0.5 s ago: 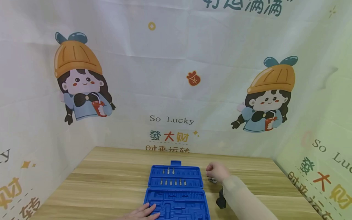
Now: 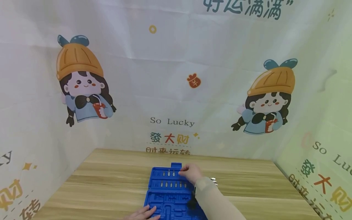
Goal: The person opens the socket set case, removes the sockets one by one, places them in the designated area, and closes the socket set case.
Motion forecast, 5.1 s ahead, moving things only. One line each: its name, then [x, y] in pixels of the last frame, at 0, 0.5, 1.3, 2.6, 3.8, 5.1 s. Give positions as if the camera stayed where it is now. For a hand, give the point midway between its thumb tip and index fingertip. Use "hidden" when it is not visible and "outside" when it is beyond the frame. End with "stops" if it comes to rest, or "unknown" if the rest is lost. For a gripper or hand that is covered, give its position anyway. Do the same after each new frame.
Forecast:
small metal bit socket: [174, 174] [174, 173] [174, 174] [182, 167] [216, 186] hidden
right hand: [176, 168] [170, 170] [170, 170] [177, 166] [209, 182] [182, 167]

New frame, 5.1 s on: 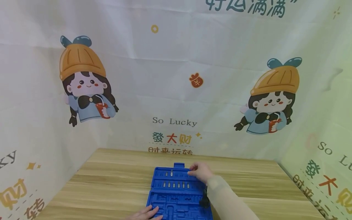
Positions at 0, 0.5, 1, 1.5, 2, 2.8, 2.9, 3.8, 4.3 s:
small metal bit socket: [172, 174] [172, 174] [171, 174] [172, 174] [172, 173] [184, 168] [190, 168] [219, 185] [217, 188]
right hand: [184, 167] [170, 169] [168, 169] [168, 170] [168, 166] [179, 166] [185, 167] [212, 180] [213, 183]

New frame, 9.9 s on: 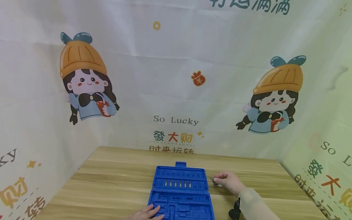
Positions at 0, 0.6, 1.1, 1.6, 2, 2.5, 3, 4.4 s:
blue socket set case: [181, 193] [181, 193] [181, 192] [181, 186] stops
small metal bit socket: [214, 179] [220, 188] stops
small metal bit socket: [190, 185] [190, 185] [190, 185] [190, 185] [190, 185] [190, 185] [192, 177] [193, 175]
left hand: outside [157, 219] [157, 215] [159, 204] [159, 200] stops
right hand: [207, 174] [213, 183] [214, 182] [214, 183] [208, 170] [185, 165] [183, 171] [184, 168]

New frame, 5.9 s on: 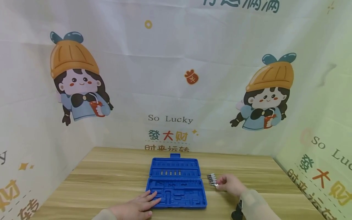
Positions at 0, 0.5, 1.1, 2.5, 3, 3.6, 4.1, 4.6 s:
right hand: [210, 181] [210, 183] [210, 182] [174, 168] stops

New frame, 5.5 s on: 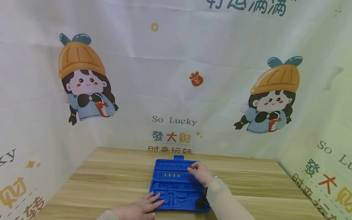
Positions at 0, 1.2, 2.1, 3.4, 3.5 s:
small metal bit socket: [190, 168] [221, 190] [219, 193] hidden hidden
right hand: [184, 165] [214, 184] [214, 188] [178, 159] [177, 160]

